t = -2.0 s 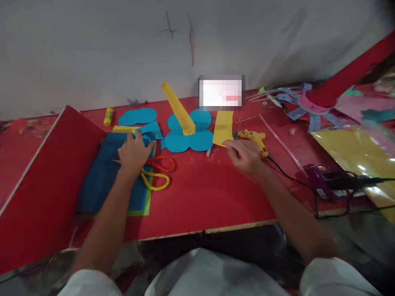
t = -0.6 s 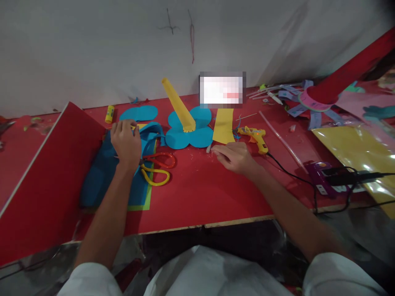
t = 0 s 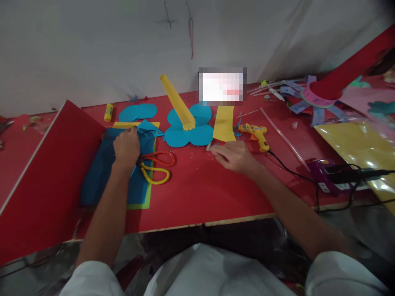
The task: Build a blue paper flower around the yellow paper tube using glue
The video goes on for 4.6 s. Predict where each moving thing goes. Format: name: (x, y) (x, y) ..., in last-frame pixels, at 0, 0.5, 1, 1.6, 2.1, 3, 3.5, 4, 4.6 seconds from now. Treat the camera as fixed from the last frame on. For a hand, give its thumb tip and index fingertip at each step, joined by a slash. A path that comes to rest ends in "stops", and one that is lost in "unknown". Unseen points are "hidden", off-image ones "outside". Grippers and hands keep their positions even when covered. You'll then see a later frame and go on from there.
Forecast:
blue paper offcut with curved cutout: (147, 129) (147, 128) (164, 132) (195, 137) (195, 137) (134, 115) (101, 104) (89, 54) (167, 36)
red and yellow scissors: (143, 164) (143, 164) (143, 164) (143, 164) (143, 164) (143, 164) (146, 165) (186, 136) hidden
right hand: (215, 153)/(212, 153) (215, 153)/(210, 153) (212, 151)/(208, 152) (205, 151)/(213, 160) (206, 148)/(216, 156) (167, 169)/(164, 161) (155, 163)/(146, 152) (191, 157)/(196, 145) unknown

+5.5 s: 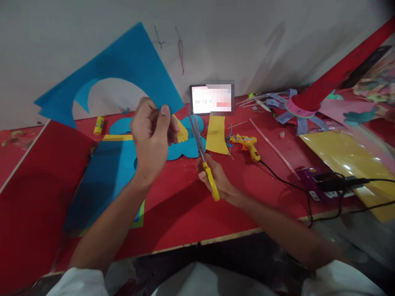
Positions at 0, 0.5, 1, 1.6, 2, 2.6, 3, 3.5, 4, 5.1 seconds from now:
blue paper offcut with curved cutout: (127, 58) (172, 79) (173, 81) (174, 82) (176, 83) (176, 85) (176, 84) (176, 85) (168, 91) (179, 106)
left hand: (175, 104)/(164, 123) (198, 120)/(184, 136) (200, 122)/(185, 138) (198, 124)/(185, 138) (197, 125)/(185, 139) (197, 126)/(184, 140) (196, 124)/(183, 140) (200, 124)/(185, 142) (186, 112)/(173, 136) (200, 126)/(185, 145)

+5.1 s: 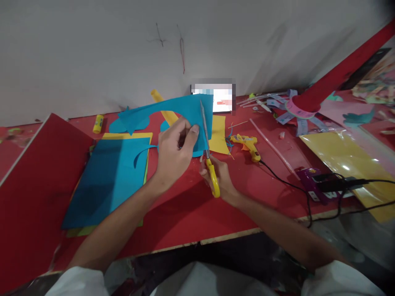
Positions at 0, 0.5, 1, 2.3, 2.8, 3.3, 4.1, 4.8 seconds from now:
blue paper offcut with curved cutout: (182, 105) (176, 112) (181, 120) (144, 93) (146, 91) (147, 90) (144, 98) (152, 103)
red and yellow scissors: hidden (205, 160) hidden (199, 166) (199, 165) (200, 165) (201, 166) hidden
left hand: (203, 125)/(187, 144) (194, 118)/(180, 143) (202, 124)/(187, 148) (172, 96)/(171, 133) (174, 96)/(170, 129) (170, 94)/(168, 129) (150, 88)/(159, 124) (169, 93)/(166, 117)

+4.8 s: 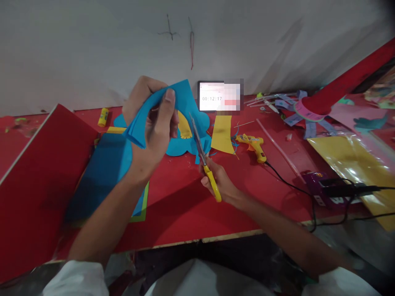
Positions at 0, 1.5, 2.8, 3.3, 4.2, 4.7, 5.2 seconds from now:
blue paper offcut with curved cutout: (160, 95) (166, 102) (171, 115) (156, 108) (141, 137) stops
red and yellow scissors: hidden (206, 162) (209, 159) (193, 164) (170, 171) (139, 181) (139, 181)
left hand: (179, 85)/(174, 111) (191, 92)/(183, 129) (198, 108)/(190, 138) (179, 106)/(179, 112) (110, 85)/(139, 71) (191, 123)/(194, 123) (195, 155)/(201, 144)

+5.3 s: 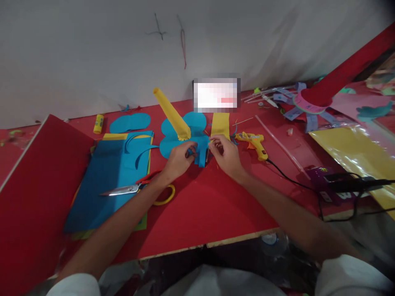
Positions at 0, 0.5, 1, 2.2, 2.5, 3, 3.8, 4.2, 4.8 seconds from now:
blue paper strip: (202, 156) (208, 176) stops
blue paper strip: (203, 146) (203, 149) (203, 149) (190, 154) (196, 165) (200, 159) (210, 154) (209, 155) (203, 159)
left hand: (194, 154)/(196, 150) (200, 154)/(198, 153) (198, 155)/(194, 160) (192, 143)/(188, 148) (203, 157)/(197, 159) (202, 159)/(199, 158) (201, 156)/(203, 160) (203, 158)/(204, 160) (196, 161)/(203, 154)
right hand: (208, 144)/(208, 142) (203, 151)/(205, 153) (207, 149)/(209, 143) (212, 150)/(205, 155) (201, 155)/(205, 159) (203, 153)/(207, 158) (213, 144)/(219, 157) (212, 145)/(217, 158) (204, 152)/(210, 160)

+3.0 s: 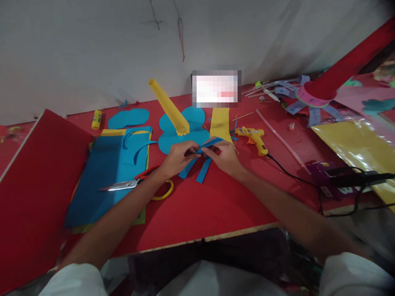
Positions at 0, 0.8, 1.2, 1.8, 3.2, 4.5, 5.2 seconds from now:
blue paper strip: (199, 154) (208, 149) (208, 150) (202, 154) (201, 144) (199, 140) (201, 138)
left hand: (201, 154)/(198, 153) (199, 151)/(202, 155) (202, 153)/(203, 155) (195, 156)/(202, 149) (202, 152)/(195, 153) (193, 142)/(189, 143) (194, 142)/(195, 136)
right hand: (201, 147)/(206, 154) (211, 138)/(218, 151) (210, 139)/(216, 153) (202, 146)/(209, 155) (198, 152)/(206, 154) (206, 142)/(207, 137) (211, 136)/(215, 137)

